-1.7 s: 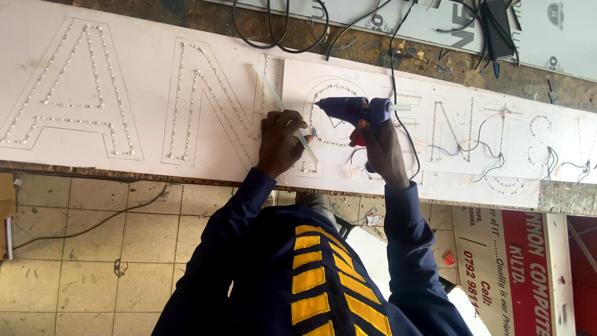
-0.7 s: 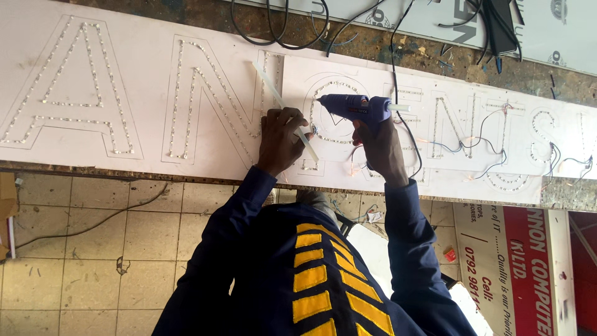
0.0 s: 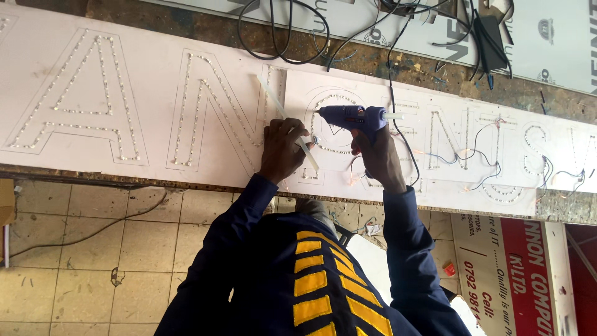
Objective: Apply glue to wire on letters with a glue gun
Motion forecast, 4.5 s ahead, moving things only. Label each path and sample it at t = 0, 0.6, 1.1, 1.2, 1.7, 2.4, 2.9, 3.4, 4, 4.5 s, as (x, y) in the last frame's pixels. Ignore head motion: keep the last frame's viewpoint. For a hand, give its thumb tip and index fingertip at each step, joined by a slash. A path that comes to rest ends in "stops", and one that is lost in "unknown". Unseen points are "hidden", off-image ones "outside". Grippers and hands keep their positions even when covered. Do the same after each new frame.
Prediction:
blue hot glue gun: (358, 119) (382, 115) (378, 134) (376, 134) (374, 134) (372, 136) (384, 129) (402, 127) (403, 152) (401, 147)
right hand: (353, 130)/(358, 131) (375, 130)/(377, 133) (375, 139)/(375, 149) (372, 139)/(373, 149) (370, 143)/(373, 149) (369, 146)/(374, 150) (379, 143)/(384, 144) (395, 142)/(399, 125) (410, 160)/(403, 151) (406, 157)/(402, 148)

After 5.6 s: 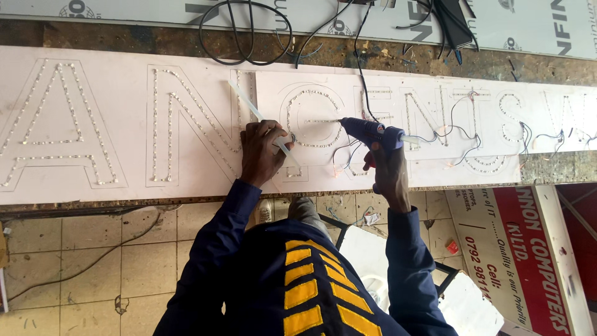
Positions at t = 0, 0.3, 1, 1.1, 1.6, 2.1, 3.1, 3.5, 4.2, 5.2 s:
blue hot glue gun: (376, 133) (377, 136) (386, 141) (389, 139) (383, 148) (378, 152) (373, 153) (375, 156) (376, 156) (358, 159)
right hand: (376, 142)/(376, 138) (377, 144)/(378, 142) (384, 150)/(386, 148) (386, 152)/(390, 148) (386, 158)/(383, 148) (383, 162)/(376, 157) (376, 163)/(375, 158) (376, 167)/(376, 160) (377, 165)/(379, 159) (359, 168)/(357, 167)

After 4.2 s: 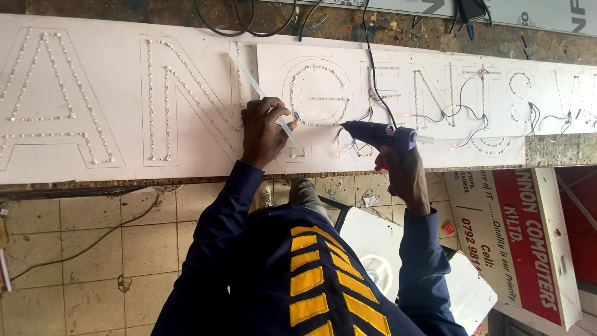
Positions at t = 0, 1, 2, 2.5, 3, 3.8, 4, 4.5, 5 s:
blue hot glue gun: (383, 135) (365, 138) (363, 131) (362, 135) (359, 135) (386, 118) (385, 118) (385, 113) (373, 109)
right hand: (384, 144)/(386, 138) (366, 148)/(363, 147) (360, 142)/(361, 140) (362, 148)/(364, 144) (360, 147)/(359, 142) (386, 133)/(383, 120) (386, 131)/(383, 120) (395, 124)/(384, 115) (375, 118)/(376, 115)

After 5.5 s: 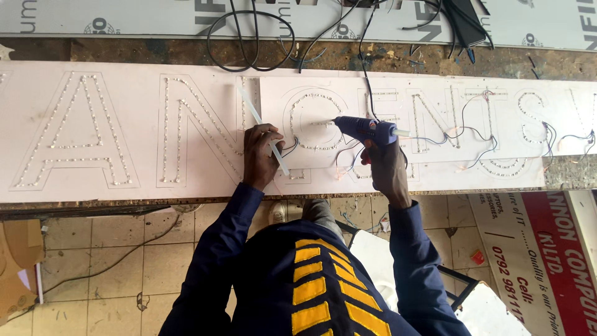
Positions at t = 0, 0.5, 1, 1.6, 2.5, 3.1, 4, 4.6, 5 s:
blue hot glue gun: (369, 130) (397, 122) (451, 85) (517, 36) (454, 110) (441, 132) (433, 138) (433, 140) (428, 137)
long translucent glue stick: (264, 129) (266, 135) (272, 105) (356, 72) (356, 113) (356, 110) (356, 115) stops
left hand: (283, 140)/(281, 140) (281, 141)/(280, 140) (294, 121)/(292, 118) (370, 101)/(371, 91) (370, 138)/(374, 135) (376, 132)/(378, 122) (370, 138)/(377, 117) stops
right hand: (367, 138)/(373, 140) (401, 131)/(395, 126) (457, 93)/(447, 91) (528, 43)/(500, 46) (461, 116)/(448, 114) (448, 139)/(435, 137) (442, 142)/(428, 144) (437, 151)/(430, 144) (431, 149)/(428, 144)

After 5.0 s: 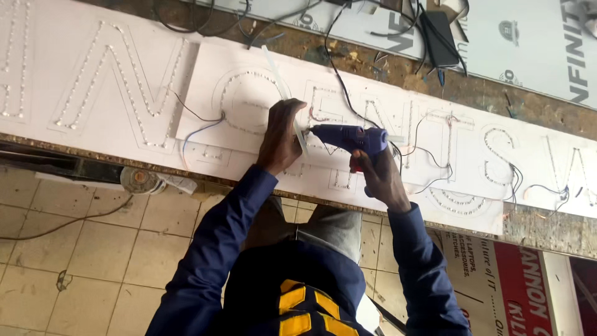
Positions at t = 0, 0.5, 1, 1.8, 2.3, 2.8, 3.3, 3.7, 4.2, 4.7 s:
blue hot glue gun: (354, 137) (356, 139) (353, 137) (353, 136) (350, 136) (354, 138) (359, 137) (360, 123) (354, 118) (354, 117)
right hand: (352, 150)/(356, 148) (355, 151)/(359, 147) (353, 148)/(356, 144) (350, 148)/(355, 143) (349, 149)/(354, 139) (353, 152)/(358, 141) (356, 149)/(367, 146) (361, 134)/(360, 120) (350, 126)/(359, 123) (349, 128)/(358, 126)

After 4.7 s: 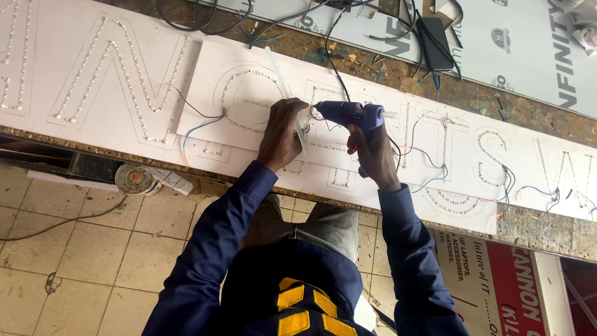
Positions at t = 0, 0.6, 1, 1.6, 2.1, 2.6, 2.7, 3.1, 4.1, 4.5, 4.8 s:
blue hot glue gun: (354, 114) (351, 114) (353, 115) (355, 118) (359, 115) (375, 132) (375, 133) (371, 132) stops
left hand: (298, 133)/(308, 107) (298, 131)/(308, 107) (299, 132)/(308, 107) (300, 132)/(308, 106) (298, 134)/(309, 110) (297, 137)/(309, 123) stops
right hand: (350, 125)/(358, 123) (347, 126)/(355, 124) (348, 127)/(356, 125) (350, 129)/(358, 125) (356, 130)/(365, 126) (371, 140)/(373, 130) (372, 141)/(374, 132) (367, 137)/(372, 140) stops

